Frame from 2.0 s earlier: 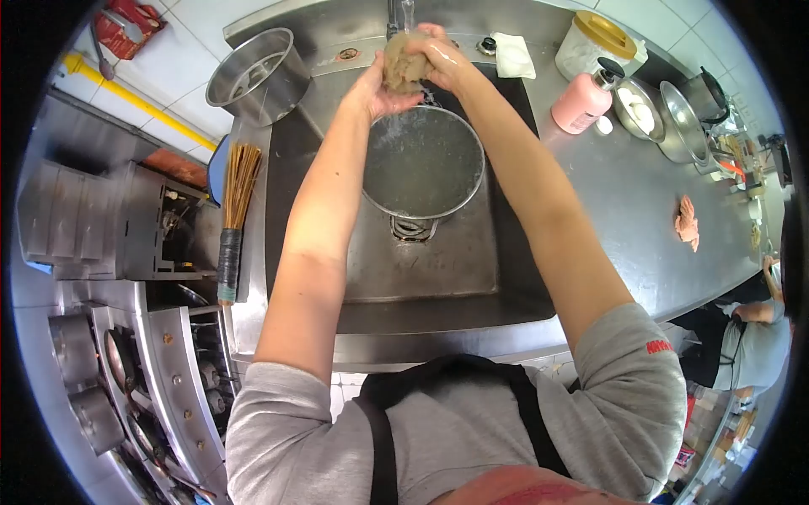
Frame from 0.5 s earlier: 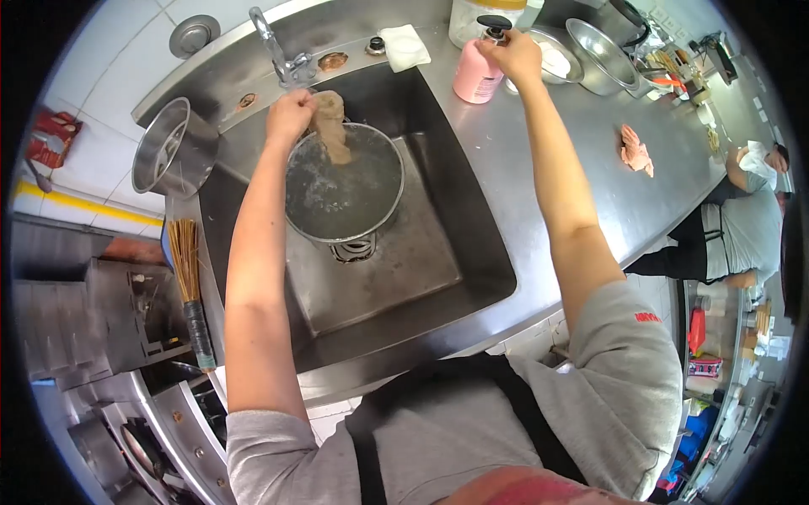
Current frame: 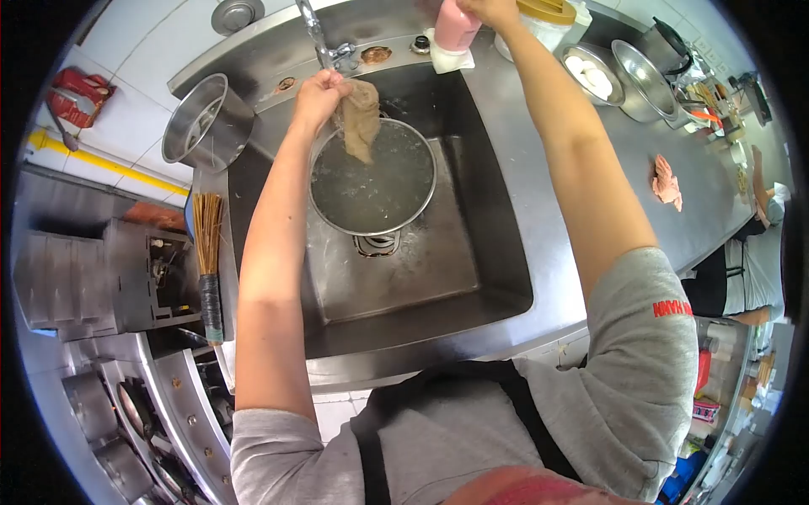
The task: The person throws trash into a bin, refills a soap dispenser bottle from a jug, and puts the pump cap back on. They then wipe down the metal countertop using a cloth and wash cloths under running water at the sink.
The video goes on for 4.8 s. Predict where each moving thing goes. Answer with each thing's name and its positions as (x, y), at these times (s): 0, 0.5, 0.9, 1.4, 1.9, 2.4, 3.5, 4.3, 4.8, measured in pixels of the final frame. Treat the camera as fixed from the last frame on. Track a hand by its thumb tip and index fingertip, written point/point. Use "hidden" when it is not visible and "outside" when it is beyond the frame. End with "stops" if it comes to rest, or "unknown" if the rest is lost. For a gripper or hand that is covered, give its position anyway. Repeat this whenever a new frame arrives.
tan cloth: (359, 117) (352, 114) (350, 122) (370, 114) (339, 85) (357, 123) (662, 171) (616, 131) (587, 88)
small steel bowl of eggs: (592, 76) (592, 76) (592, 76) (592, 76) (592, 76) (592, 76) (592, 76) (590, 77) (598, 57)
left hand: (346, 84)/(341, 80) (325, 49)/(326, 53) (338, 96)/(338, 95) (361, 70)/(365, 67) (289, 52)/(312, 60) (365, 95)/(375, 89) (583, 190)/(565, 148) (572, 70)/(566, 74) (575, 45)/(571, 47)
right hand: outside (318, 67)/(321, 76) (338, 83)/(336, 81) (312, 44)/(312, 49) (329, 72)/(329, 61) (325, 92)/(307, 92) (680, 144)/(677, 145) (611, 136)/(609, 125) (580, 95)/(575, 81)

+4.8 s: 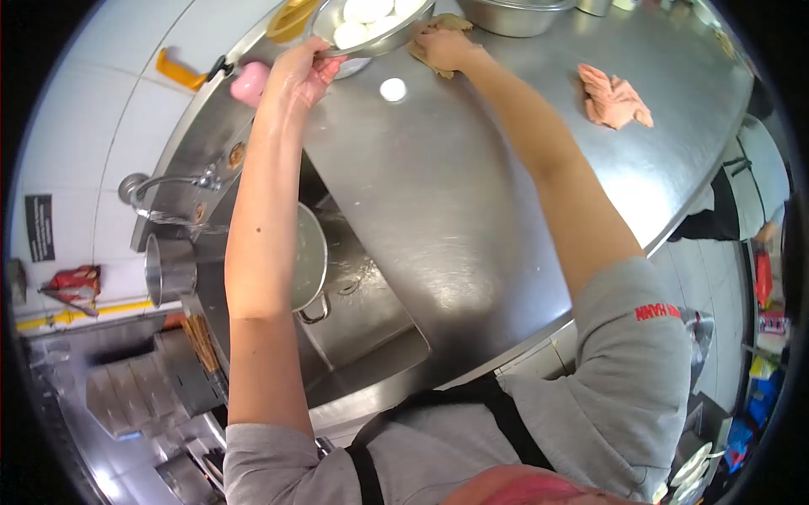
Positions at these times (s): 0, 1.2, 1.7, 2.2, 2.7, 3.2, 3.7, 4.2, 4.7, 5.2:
tan cloth: (440, 40) (383, 109) (430, 237) (645, 170) (333, 413) (257, 440) (206, 336) (217, 355) (228, 235) (235, 250)
small steel bowl of eggs: (370, 19) (410, 49) stops
small white cap: (393, 90) (306, 147) (330, 144) (347, 148) stops
bamboo wok brush: (206, 356) (206, 356) (206, 356) (206, 356) (206, 356) (212, 363) (191, 384) (202, 361) (209, 356) (209, 356)
left hand: (326, 38)/(330, 41) (310, 146)/(299, 132) (330, 147)/(325, 130) (336, 199)/(318, 165) (204, 356)/(192, 348) (224, 392)/(211, 386) (204, 411)/(199, 407) (211, 385)/(202, 381) (207, 315)/(194, 303) (200, 216)/(201, 211)
right hand: (435, 56)/(422, 44) (361, 116)/(359, 104) (456, 237)/(455, 249) (641, 189)/(645, 161) (350, 429)/(322, 413) (271, 447)/(262, 449) (207, 343)/(197, 339) (217, 350)/(212, 348) (190, 228)/(196, 218) (167, 232)/(176, 221)

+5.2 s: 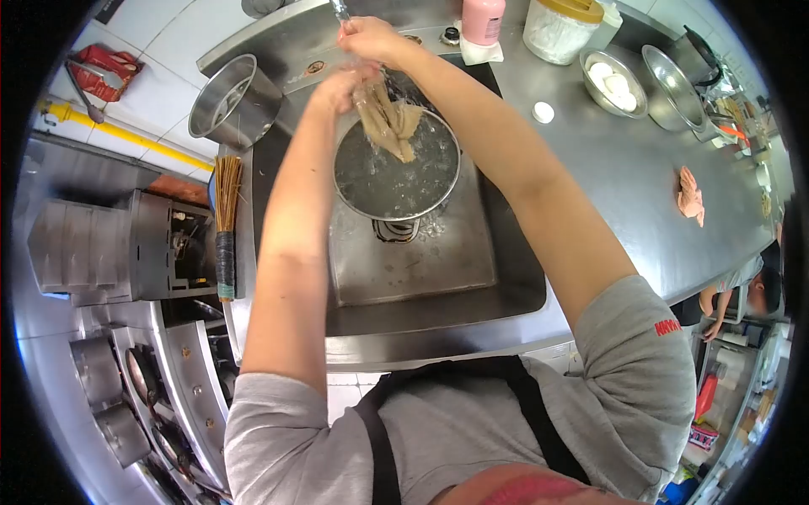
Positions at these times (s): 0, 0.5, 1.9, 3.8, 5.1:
tan cloth: (387, 117) (369, 79) (397, 107) hidden (754, 300)
left hand: (371, 61)/(372, 58) (370, 41)/(367, 44) (382, 70)/(389, 68) (426, 155)/(420, 143) (654, 288)/(688, 259)
right hand: (332, 44)/(342, 45) (367, 45)/(361, 52) (337, 49)/(342, 55) (398, 146)/(400, 145) (772, 292)/(770, 291)

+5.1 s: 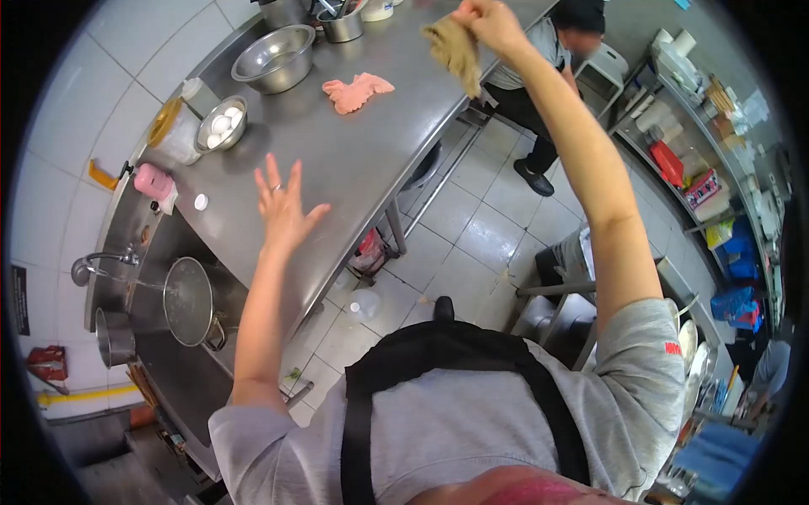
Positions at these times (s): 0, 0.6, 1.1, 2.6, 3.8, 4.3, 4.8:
tan cloth: (454, 50) (435, 32) (440, 14) (313, 36) (382, 59) (460, 21) (324, 181)
large steel colander bowl: (274, 58) (274, 58) (274, 58) (250, 46) (274, 63) (267, 60) (267, 60)
pink cloth: (355, 92) (355, 92) (355, 92) (355, 92) (355, 92) (376, 102) (265, 148)
left hand: (321, 208)/(300, 159) (275, 195)/(246, 174) (330, 125)/(307, 104) (224, 62)/(217, 65) (252, 72)/(251, 74) (368, 98)/(367, 83) (266, 139)/(260, 131)
right hand: (456, 14)/(460, 16) outside (451, 2)/outside (310, 42)/(307, 40) (397, 60)/(401, 59) (459, 28)/(460, 23) (344, 164)/(327, 168)

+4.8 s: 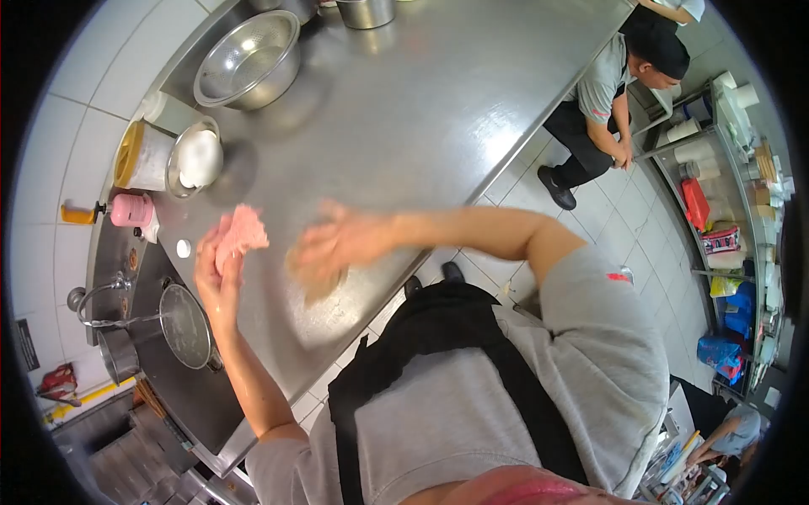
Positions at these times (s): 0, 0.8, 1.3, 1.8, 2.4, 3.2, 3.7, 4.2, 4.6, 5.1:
tan cloth: (316, 268) (353, 269) (261, 414) (197, 379) (126, 341) (107, 251) (109, 263) (164, 304) (165, 341) (148, 329)
pink cloth: (240, 235) (286, 376) (223, 460) (185, 406) (226, 341) stops
left hand: (236, 247)/(227, 229) (304, 380)/(282, 367) (202, 460)/(208, 456) (160, 411)/(164, 404) (137, 356)/(143, 339) (92, 253)/(95, 241) (89, 261)/(93, 254) (162, 310)/(163, 307) (141, 332)/(139, 323) (127, 320)/(128, 314)
right hand: (339, 259)/(318, 262) (365, 289)/(349, 259) (280, 419)/(261, 420) (173, 372)/(180, 363) (106, 338)/(112, 334) (99, 228)/(93, 221) (102, 230)/(99, 219) (111, 307)/(110, 301) (149, 327)/(155, 322) (115, 316)/(118, 311)

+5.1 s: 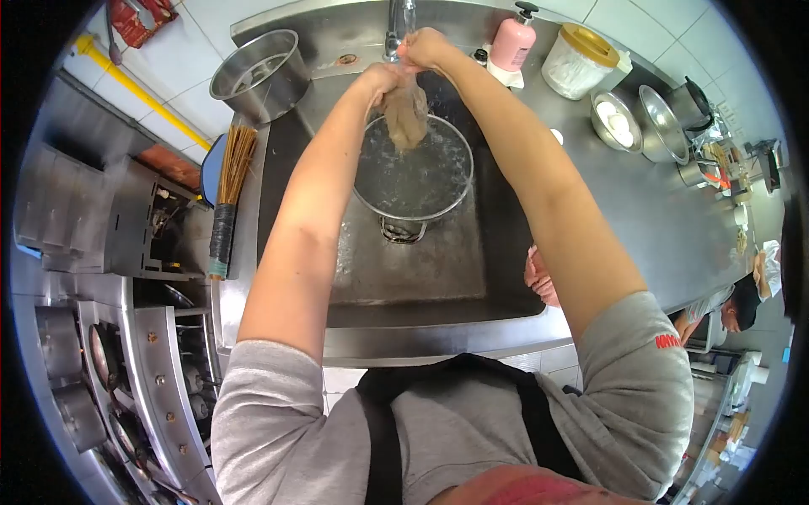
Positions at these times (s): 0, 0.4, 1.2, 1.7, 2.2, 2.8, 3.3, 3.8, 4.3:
tan cloth: (406, 114) (405, 104) (417, 87) (412, 111) (402, 85) (408, 69) (417, 80) (404, 68) hidden
left hand: (408, 75)/(410, 74) (398, 71)/(400, 69) (424, 39)/(425, 44) (415, 73)/(421, 73) (422, 48)/(424, 53) (383, 33)/(391, 56) (437, 68)/(435, 68) (434, 74)/(436, 69) (416, 125)/(419, 114)
right hand: (393, 50)/(401, 54) (400, 35)/(404, 39) (415, 59)/(412, 59) (388, 34)/(394, 41) (406, 23)/(395, 32) (410, 47)/(404, 43) (393, 45)/(379, 38) (386, 46)/(381, 47) (408, 108)/(408, 103)

